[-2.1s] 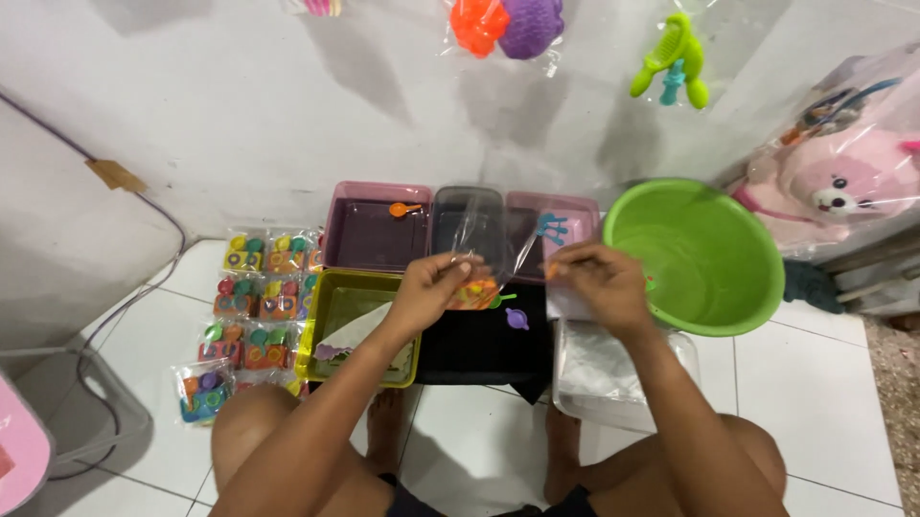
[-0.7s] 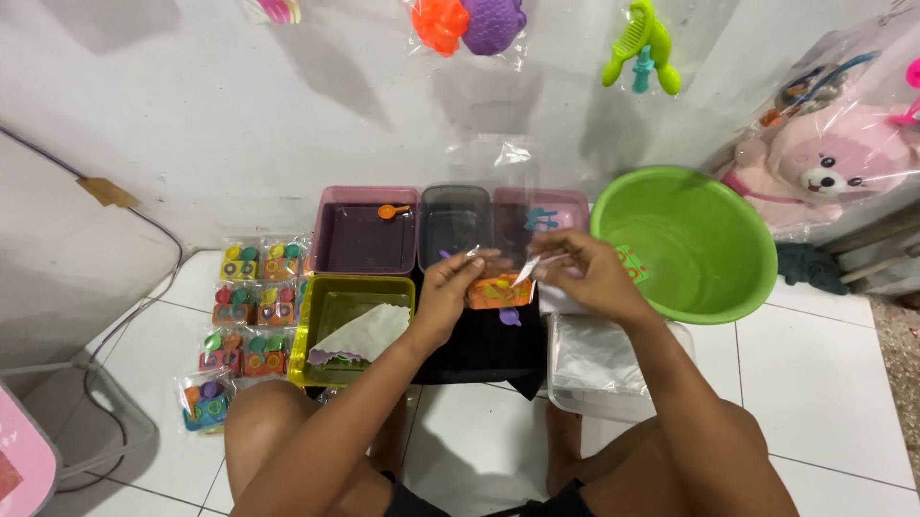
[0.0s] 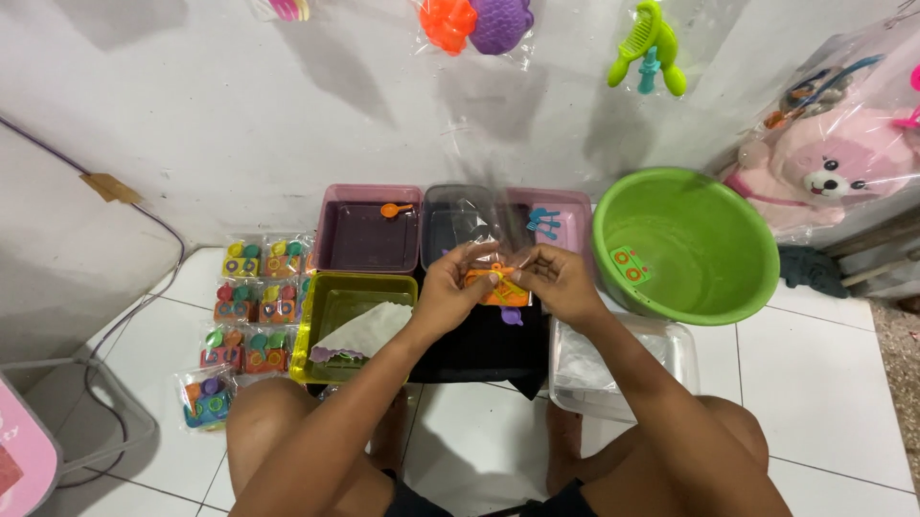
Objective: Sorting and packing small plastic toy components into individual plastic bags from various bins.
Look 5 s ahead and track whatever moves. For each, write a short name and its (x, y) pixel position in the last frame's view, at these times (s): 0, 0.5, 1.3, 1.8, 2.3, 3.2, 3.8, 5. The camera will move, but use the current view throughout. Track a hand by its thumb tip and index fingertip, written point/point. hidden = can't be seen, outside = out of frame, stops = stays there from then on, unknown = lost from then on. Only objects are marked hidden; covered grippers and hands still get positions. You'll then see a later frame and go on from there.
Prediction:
left hand: (499, 282)/(494, 243) (498, 281)/(493, 247) (496, 286)/(493, 253) (495, 286)/(496, 253) (499, 268)/(496, 260) (496, 263)/(490, 263) (489, 257)/(493, 257) (468, 236)/(480, 223)
right hand: (510, 275)/(515, 267) (509, 277)/(508, 262) (504, 278)/(505, 267) (510, 282)/(511, 269) (498, 283)/(504, 274) (511, 259)/(502, 258) (515, 256)/(504, 252) (511, 274)/(513, 273)

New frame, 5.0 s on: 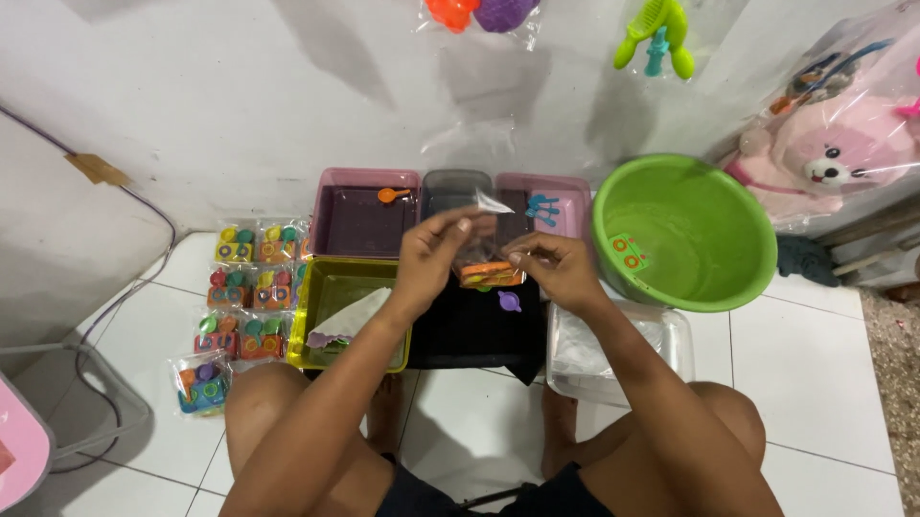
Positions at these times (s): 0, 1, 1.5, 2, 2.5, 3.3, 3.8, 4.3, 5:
clear plastic bag with orange toy stove: (487, 241) (442, 219) (444, 188) (505, 225) (518, 272) (496, 248) stops
green toy pan: hidden (475, 290) (470, 260) (515, 236) (519, 251) (589, 203) (588, 209) (590, 179) (536, 210)
left hand: (468, 219)/(481, 206) (426, 200)/(436, 192) (435, 212)/(436, 196) (515, 269)/(512, 241) (504, 241)/(502, 203) (488, 223)/(487, 215) (489, 247)/(490, 239) (481, 242)/(482, 235) (492, 244)/(491, 235)
right hand: (511, 259)/(512, 258) (478, 295)/(482, 291) (480, 275)/(471, 274) (504, 256)/(513, 251) (533, 261)/(533, 271) (591, 216)/(596, 205) (585, 211)/(604, 209) (591, 201)/(598, 162) (527, 220)/(547, 218)

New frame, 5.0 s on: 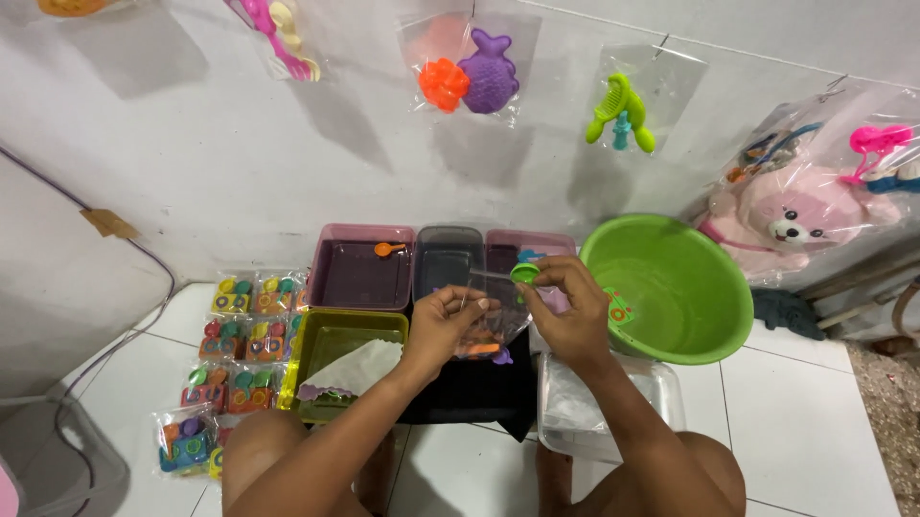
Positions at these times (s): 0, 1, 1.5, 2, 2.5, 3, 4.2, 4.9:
clear plastic bag with orange toy stove: (492, 312) (486, 324) (491, 318) (495, 326) (487, 306) (447, 277) (469, 296) (506, 327)
green toy pan: (525, 274) (511, 297) (520, 289) (498, 285) (489, 368) (472, 355) (535, 281) (544, 255)
left hand: (485, 305)/(484, 297) (482, 308)/(482, 301) (511, 343)/(509, 315) (504, 323)/(505, 315) (488, 317)/(493, 304) (443, 275)/(454, 268) (467, 299)/(474, 293) (501, 336)/(509, 336)
right hand: (516, 283)/(535, 282) (503, 312)/(512, 279) (515, 294)/(523, 276) (512, 294)/(519, 265) (531, 270)/(523, 266) (477, 375)/(472, 361) (544, 289)/(547, 260) (554, 262)/(557, 238)

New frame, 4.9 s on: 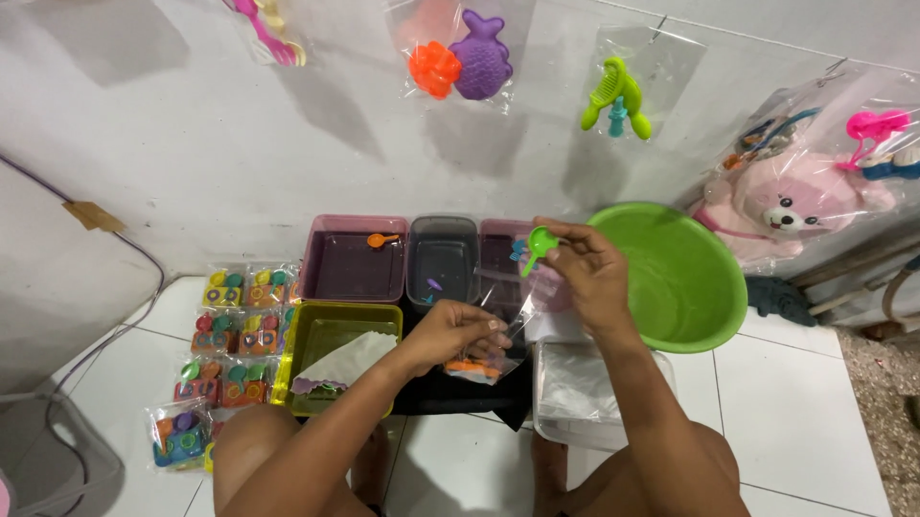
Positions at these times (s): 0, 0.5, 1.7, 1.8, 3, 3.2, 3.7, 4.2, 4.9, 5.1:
clear plastic bag with orange toy stove: (502, 317) (502, 318) (496, 325) (496, 326) (494, 327) (496, 324) (486, 312) (503, 306) (500, 296) (500, 297)
green toy pan: (540, 244) (546, 245) (522, 266) (523, 267) (504, 302) (508, 307) (499, 288) (521, 271) (507, 268) (511, 279)
left hand: (497, 326)/(505, 327) (498, 330)/(506, 329) (500, 329)/(505, 328) (499, 328)/(505, 327) (502, 327)/(508, 324) (499, 325)/(505, 320) (493, 322)/(495, 303) (498, 329)/(507, 317) (490, 319)/(501, 301) (490, 322)/(503, 304)
right hand: (551, 252)/(554, 228) (547, 249)/(550, 234) (511, 283)/(521, 253) (513, 282)/(523, 257) (504, 297)/(504, 289) (506, 292)/(505, 264) (500, 291)/(502, 276) (522, 269)/(524, 256) (518, 278)/(519, 258) (527, 268)/(520, 258)

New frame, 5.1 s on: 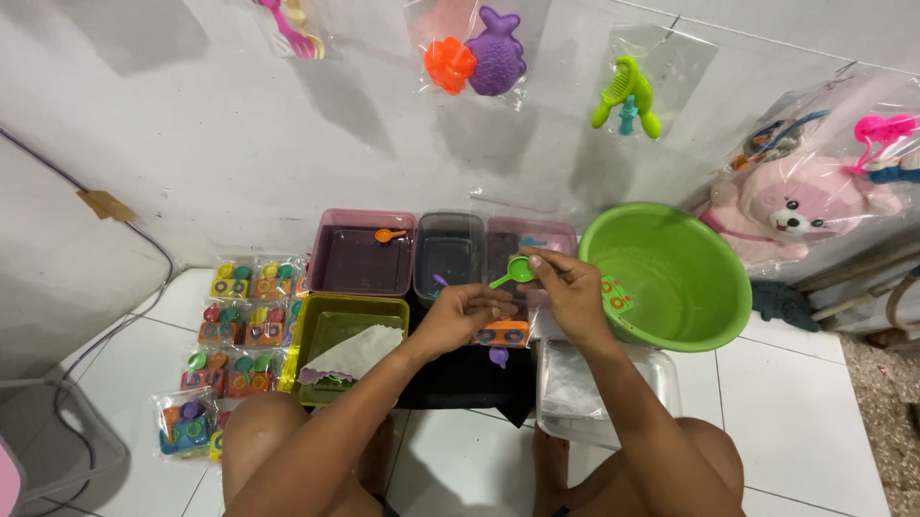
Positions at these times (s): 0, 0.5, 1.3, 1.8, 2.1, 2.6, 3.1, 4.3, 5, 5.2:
clear plastic bag with orange toy stove: (506, 289) (510, 293) (515, 289) (509, 286) (512, 281) (509, 283) (517, 278) (522, 263) stops
green toy pan: (519, 270) (524, 276) (525, 284) (517, 274) (522, 276) (513, 288) (524, 281) (512, 279) (506, 278) (508, 290)
left hand: (496, 314)/(509, 296) (495, 297)/(507, 296) (509, 321)/(511, 292) (489, 284)/(504, 282) (489, 287)/(500, 284) (496, 304)/(504, 300) (497, 316)/(505, 298) (498, 313)/(501, 284) (493, 300)/(494, 258) (494, 306)/(497, 263)
right hand: (534, 260)/(527, 251) (533, 260)/(527, 253) (528, 259)/(526, 254) (522, 265)/(525, 257) (528, 266)/(531, 256) (511, 271)/(516, 264) (531, 261)/(532, 255) (525, 272)/(530, 259) stops

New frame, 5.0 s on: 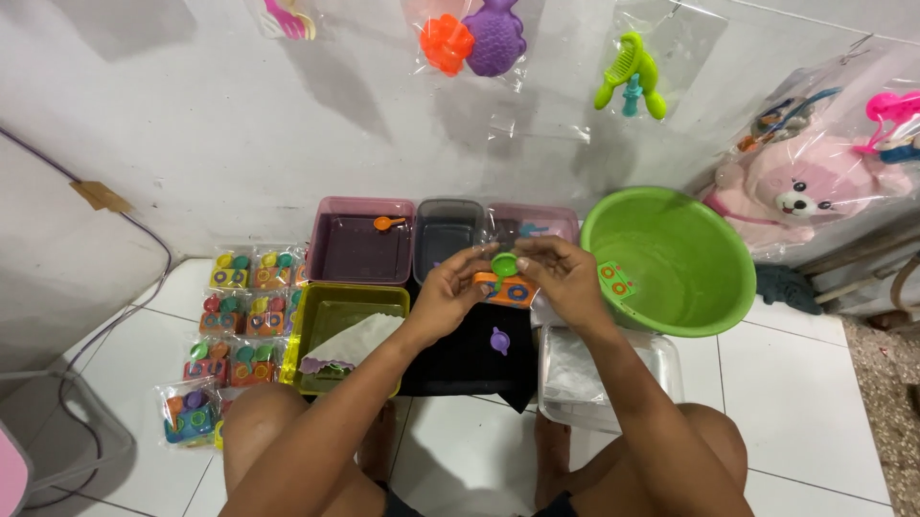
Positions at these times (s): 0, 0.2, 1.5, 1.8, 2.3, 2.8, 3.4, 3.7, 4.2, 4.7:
clear plastic bag with orange toy stove: (516, 241) (520, 244) (490, 243) (465, 231) (444, 216) (459, 211) (558, 292) stops
green toy pan: (505, 266) (507, 278) (485, 270) (466, 260) (445, 252) (457, 256) (535, 327) (532, 326) (530, 326) (528, 320)
purple toy pot: (500, 340) (500, 340) (500, 340) (500, 340) (490, 345) (541, 292) (670, 199) (644, 210) (621, 237) (599, 257)
left hand: (491, 288)/(493, 246) (493, 294)/(495, 251) (476, 263)/(480, 251) (457, 254)/(461, 242) (434, 247)/(438, 235) (447, 250)/(451, 239) (530, 323)/(539, 316) (531, 321)/(534, 314) (529, 320)/(533, 312) (524, 317)/(528, 307)
right hand: (516, 263)/(520, 241) (519, 263)/(522, 252) (522, 258)/(524, 239) (506, 315)/(497, 305) (492, 344)/(492, 334) (550, 291)/(537, 288) (664, 216)/(651, 192) (614, 236)/(626, 207) (602, 238)/(618, 215) (608, 229)/(617, 205)

